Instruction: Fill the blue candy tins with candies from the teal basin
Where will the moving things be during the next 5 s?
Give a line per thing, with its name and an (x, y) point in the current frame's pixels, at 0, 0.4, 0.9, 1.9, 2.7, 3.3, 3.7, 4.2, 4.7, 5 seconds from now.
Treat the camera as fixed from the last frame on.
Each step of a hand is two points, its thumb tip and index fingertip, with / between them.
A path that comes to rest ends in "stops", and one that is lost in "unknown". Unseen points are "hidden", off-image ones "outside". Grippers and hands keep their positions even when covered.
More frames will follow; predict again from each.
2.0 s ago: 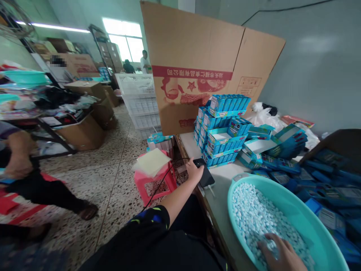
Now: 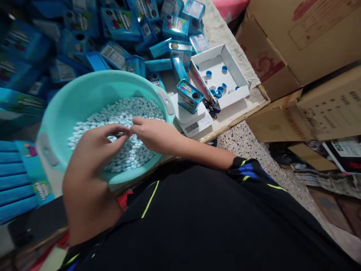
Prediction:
right hand: (142, 133)/(133, 135) (143, 134)/(136, 139) (138, 133)/(132, 135) (210, 95)/(204, 90) (200, 98)/(194, 95) (206, 119)/(203, 118) (200, 121)/(199, 120) (200, 122)/(199, 124) (222, 96)/(218, 96) (217, 71)/(211, 73)

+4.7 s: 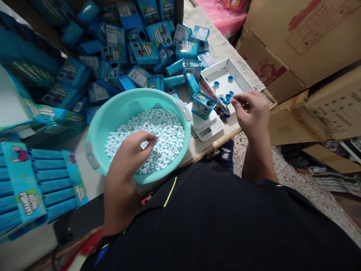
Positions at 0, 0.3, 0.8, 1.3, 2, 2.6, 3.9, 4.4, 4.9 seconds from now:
blue candy tin: (203, 105) (203, 105) (203, 105) (204, 110) outside outside outside stops
blue candy tin: hidden hidden hidden hidden hidden hidden (139, 142) (89, 140) (99, 135)
left hand: (155, 141)/(158, 141) (152, 143)/(158, 141) (142, 132)/(136, 123) (151, 137)/(144, 126) (35, 155)/outside unknown
right hand: (234, 100)/(230, 101) (232, 80)/(227, 82) (170, 129)/(160, 127) (202, 114)/(200, 96) (152, 150)/(145, 126) (160, 155)/(158, 148) (148, 146)/(144, 125) (149, 141)/(148, 139) (152, 172)/(140, 157)

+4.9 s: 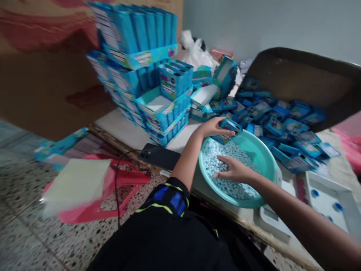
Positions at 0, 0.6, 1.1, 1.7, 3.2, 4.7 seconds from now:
blue candy tin: (226, 129) (230, 131) (231, 138) stops
handful of pale blue candies: hidden (230, 166) (263, 135) (257, 137) hidden hidden
right hand: (213, 175)/(213, 157) (225, 172)/(222, 162) (262, 129)/(260, 126) (262, 126)/(266, 129) (234, 139)/(229, 139) (233, 142)/(239, 139)

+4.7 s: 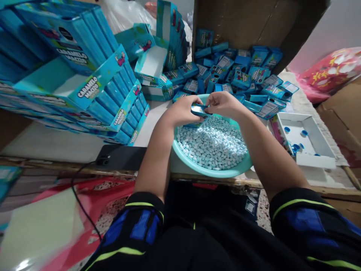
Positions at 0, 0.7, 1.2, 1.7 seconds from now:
blue candy tin: (199, 113) (199, 106) (196, 106) (194, 111)
left hand: (202, 121)/(202, 109) (201, 114)/(199, 101) (203, 111)/(195, 100) (203, 116)/(196, 104)
right hand: (202, 114)/(207, 108) (209, 97)/(207, 99) (191, 135)/(194, 135) (191, 147)/(191, 138)

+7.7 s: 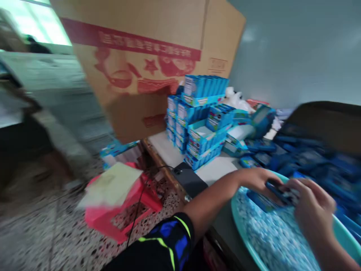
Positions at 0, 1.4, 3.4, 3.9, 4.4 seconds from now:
blue candy tin: (272, 194) (271, 172) hidden hidden (261, 167)
left hand: (288, 210)/(284, 198) (284, 178)/(277, 165) unknown
right hand: (295, 183)/(293, 191) (284, 167)/(282, 165) (284, 166)/(275, 158) (298, 169)/(290, 161) (292, 167)/(294, 161)

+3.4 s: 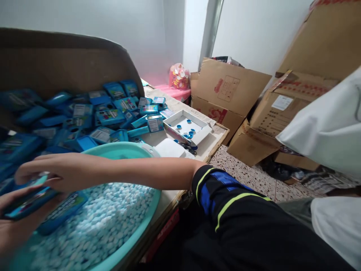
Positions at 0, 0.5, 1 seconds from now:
right hand: (57, 180)/(25, 194) (53, 178)/(21, 190) (35, 190)/(24, 185)

